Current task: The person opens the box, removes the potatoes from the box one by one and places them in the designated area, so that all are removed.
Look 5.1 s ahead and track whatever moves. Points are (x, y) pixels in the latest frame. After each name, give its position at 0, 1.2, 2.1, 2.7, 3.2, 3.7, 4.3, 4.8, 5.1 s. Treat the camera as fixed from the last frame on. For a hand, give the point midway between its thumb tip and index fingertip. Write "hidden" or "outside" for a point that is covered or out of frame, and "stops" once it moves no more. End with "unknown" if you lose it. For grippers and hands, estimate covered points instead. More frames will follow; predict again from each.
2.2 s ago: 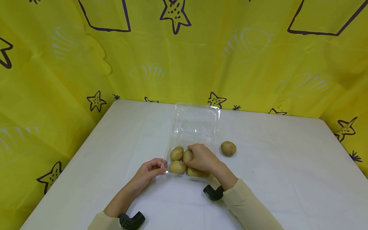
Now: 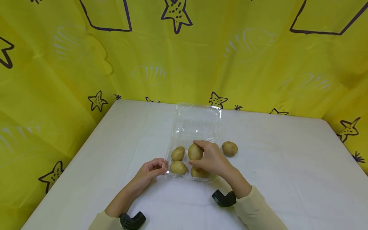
round yellow potato: (195, 152) (218, 142) (240, 141) (245, 145) (247, 146) (247, 148) stops
right hand: (194, 152) (217, 143) (238, 140) (245, 143) (247, 145) (247, 147) (246, 149) stops

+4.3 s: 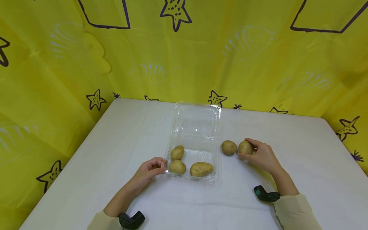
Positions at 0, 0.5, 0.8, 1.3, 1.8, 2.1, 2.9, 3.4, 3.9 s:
right hand: (246, 148) (245, 148) (244, 148) (243, 147) (244, 147) (246, 146) (233, 142) (221, 143) (208, 146)

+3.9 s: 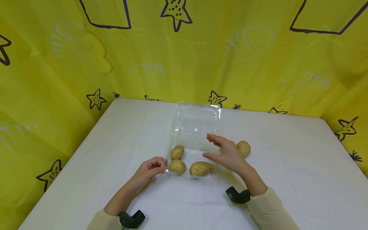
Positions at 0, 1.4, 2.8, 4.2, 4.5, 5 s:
right hand: (208, 146) (182, 150) (178, 156) (176, 159) (177, 159) (176, 153)

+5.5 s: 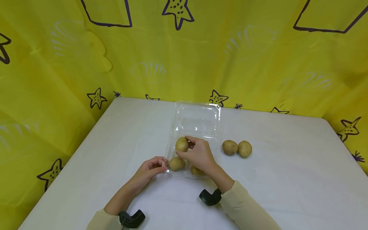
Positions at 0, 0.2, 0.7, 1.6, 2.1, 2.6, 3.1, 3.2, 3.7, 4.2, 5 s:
oval yellow potato: (182, 144) (184, 144) (194, 140) (216, 141) (229, 138) (245, 138) (256, 143) (258, 144) (263, 147) (260, 151) (259, 150)
right hand: (183, 146) (185, 144) (195, 140) (217, 141) (231, 139) (248, 138) (258, 144) (260, 145) (266, 148) (263, 151) (260, 152)

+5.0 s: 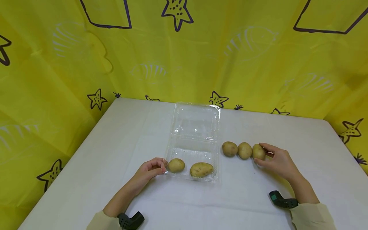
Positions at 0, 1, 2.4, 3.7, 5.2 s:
right hand: (260, 153) (260, 152) (240, 152) (207, 157) (181, 163)

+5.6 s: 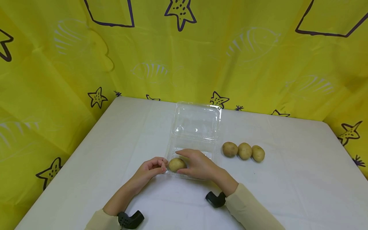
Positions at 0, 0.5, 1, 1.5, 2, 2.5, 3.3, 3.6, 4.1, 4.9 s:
small oval yellow potato: (177, 165) (177, 165) (176, 164) (177, 163) (182, 159) (187, 157) (199, 153) (205, 153) (217, 153) (228, 157)
right hand: (179, 163) (177, 165) (177, 167) (177, 165) (182, 161) (189, 159) (201, 154) (206, 155) (218, 154) (229, 158)

